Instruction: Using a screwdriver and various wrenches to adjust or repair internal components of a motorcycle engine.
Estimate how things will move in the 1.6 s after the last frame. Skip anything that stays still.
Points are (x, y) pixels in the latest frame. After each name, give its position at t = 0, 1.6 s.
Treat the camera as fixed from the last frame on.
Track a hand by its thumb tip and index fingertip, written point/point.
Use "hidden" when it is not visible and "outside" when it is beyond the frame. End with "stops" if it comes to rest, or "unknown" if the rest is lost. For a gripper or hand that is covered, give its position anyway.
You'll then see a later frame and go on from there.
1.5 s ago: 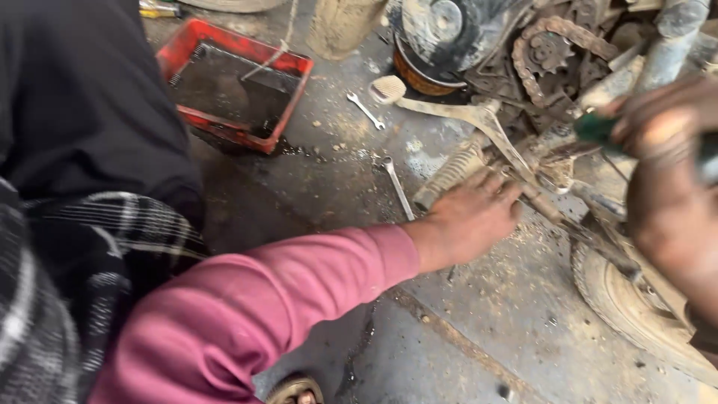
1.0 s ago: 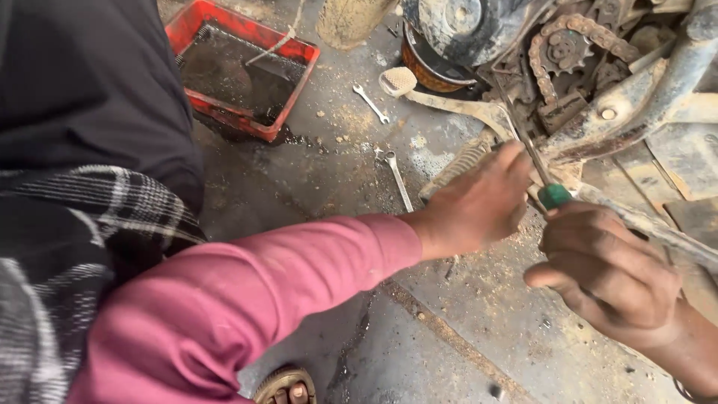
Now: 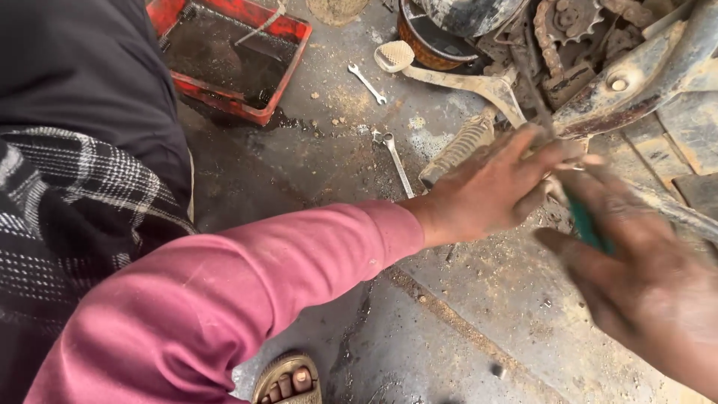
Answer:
green-handled screwdriver: (564, 180) (583, 177)
left hand: (548, 190)/(575, 148) (506, 177)/(576, 118)
right hand: (570, 251)/(541, 229) (613, 252)/(606, 203)

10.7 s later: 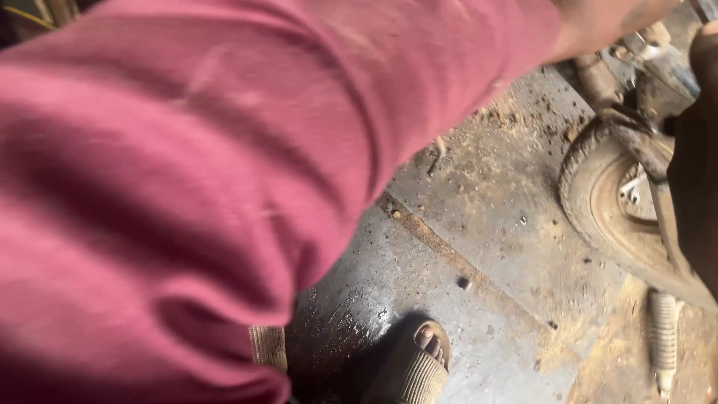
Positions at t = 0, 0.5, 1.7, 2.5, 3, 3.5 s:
green-handled screwdriver: hidden outside (715, 102) (687, 112) (711, 98) (717, 95)
left hand: (659, 12)/(637, 24) (697, 47)/outside (635, 71)/(636, 63) (615, 67)/(630, 48) (606, 63)/(637, 28) unknown

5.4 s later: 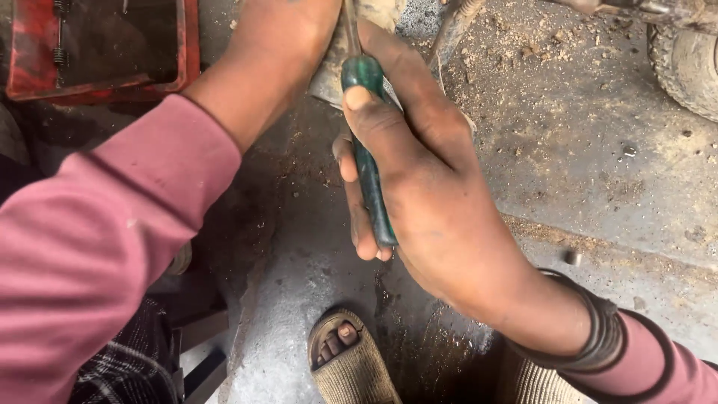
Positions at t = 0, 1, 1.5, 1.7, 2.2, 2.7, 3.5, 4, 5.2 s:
green-handled screwdriver: (358, 58) (380, 4) outside (364, 32) (333, 49) (445, 181) (552, 75) (578, 79) (474, 85)
left hand: outside/(336, 5) (364, 53)/(361, 67) outside outside outside (441, 34)/outside outside outside outside
right hand: (360, 108)/(358, 29) (369, 35)/(344, 28) outside outside/(344, 10) (337, 56)/(322, 26) (435, 308)/(464, 191) (566, 200)/(553, 124) (601, 188)/(572, 116) (475, 174)/(500, 89)

